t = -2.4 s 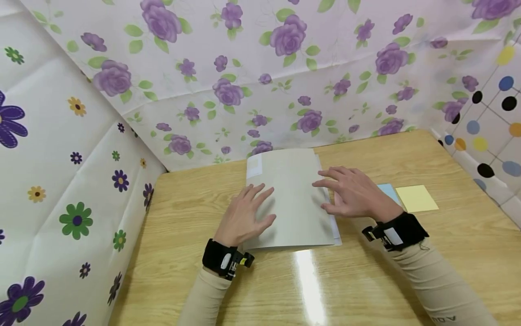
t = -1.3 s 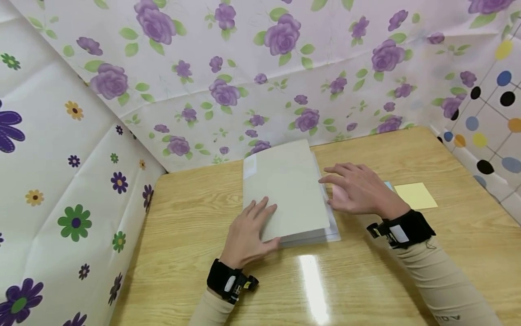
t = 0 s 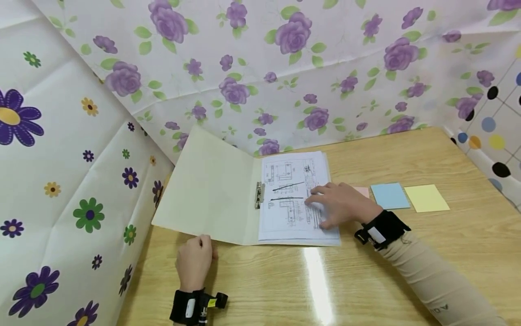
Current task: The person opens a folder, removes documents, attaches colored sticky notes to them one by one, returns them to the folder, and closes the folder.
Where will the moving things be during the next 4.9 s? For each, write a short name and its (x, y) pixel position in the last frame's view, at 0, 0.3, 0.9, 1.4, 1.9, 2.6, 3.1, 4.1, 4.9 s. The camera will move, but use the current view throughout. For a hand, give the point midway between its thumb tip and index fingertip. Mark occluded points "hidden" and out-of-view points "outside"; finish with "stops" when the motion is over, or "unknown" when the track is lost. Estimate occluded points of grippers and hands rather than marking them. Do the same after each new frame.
stack of printed technical drawings: (296, 197) (296, 197) (296, 197) (296, 197) (303, 197) (302, 187) stops
left hand: (206, 242) (201, 240) (240, 218) (253, 225) (264, 228) stops
right hand: (307, 212) (309, 216) (309, 216) (310, 216) (321, 212) (298, 201) (263, 197) (264, 211) (263, 211)

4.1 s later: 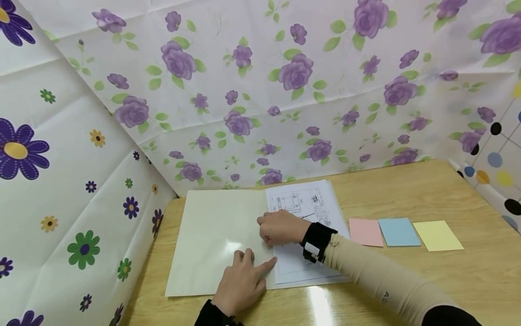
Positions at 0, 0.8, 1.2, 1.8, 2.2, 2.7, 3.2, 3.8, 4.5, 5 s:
cream clip folder: (255, 237) (255, 237) (255, 237) (255, 237) (255, 237) (255, 237) (251, 236) (232, 233) stops
stack of printed technical drawings: (308, 232) (308, 232) (308, 232) (308, 232) (308, 232) (308, 232) (308, 232) (308, 232) (308, 232) (277, 229)
left hand: (267, 264) (267, 264) (267, 264) (267, 264) (267, 263) (267, 264) (256, 263) (234, 259) stops
right hand: (266, 241) (265, 242) (268, 241) (260, 223) (268, 205) (269, 203) (306, 188) (320, 189) (300, 195) (293, 201)

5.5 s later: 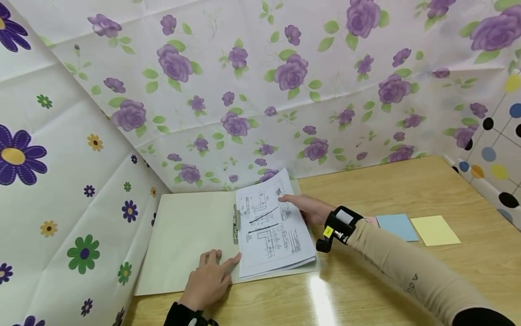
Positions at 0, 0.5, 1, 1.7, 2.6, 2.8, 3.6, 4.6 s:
stack of printed technical drawings: (274, 224) (273, 224) (289, 218) (331, 219) (320, 252) (319, 261) (321, 264) (325, 266)
left hand: (233, 260) (232, 260) (231, 259) (235, 254) (251, 237) (261, 243) (270, 253) (271, 253)
right hand: (276, 201) (284, 215) (301, 208) (340, 210) (328, 236) (328, 245) (337, 250) (359, 226)

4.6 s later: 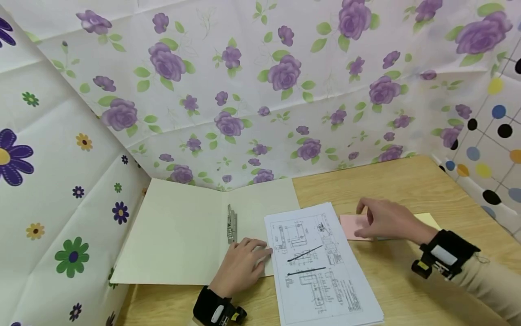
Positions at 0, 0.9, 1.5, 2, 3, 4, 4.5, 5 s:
pink sticky note pad: (355, 227) (352, 227) (354, 227) (356, 226) (359, 231) (354, 212) (328, 200) (306, 212)
left hand: (265, 253) (258, 253) (257, 253) (253, 247) (252, 246) (250, 236) (280, 211) (296, 215)
right hand: (351, 224) (350, 224) (353, 226) (354, 225) (352, 226) (358, 203) (338, 191) (314, 204)

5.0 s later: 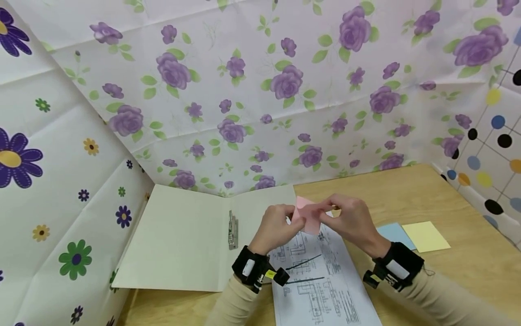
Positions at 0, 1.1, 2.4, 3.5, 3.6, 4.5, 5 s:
pink sticky note pad: (307, 217) (300, 229) (253, 248) (241, 313) (239, 314) (243, 318) (243, 318)
single pink sticky note: (314, 210) (312, 214) (332, 197) (330, 199) (331, 200) (331, 201) (324, 205)
left hand: (297, 220) (288, 228) (244, 252) (226, 311) (225, 314) (230, 292) (244, 223)
right hand: (315, 210) (314, 216) (333, 204) (332, 205) (331, 205) (331, 207) (327, 209)

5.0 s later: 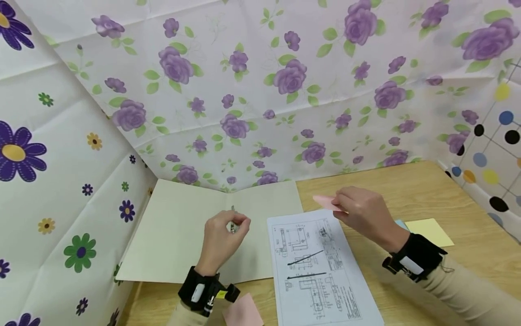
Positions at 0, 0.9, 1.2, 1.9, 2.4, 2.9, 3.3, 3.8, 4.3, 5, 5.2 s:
single pink sticky note: (326, 202) (307, 228) (307, 228) (300, 239) (295, 234) (291, 234) (289, 231) (291, 239) (291, 240) stops
left hand: (246, 219) (290, 220) (289, 220) (279, 226) (276, 225) (272, 225) (272, 225) (275, 232) stops
right hand: (330, 205) (311, 219) (310, 222) (307, 222) (302, 220) (299, 221) (297, 223) (299, 227) (299, 228) (290, 241) (294, 244)

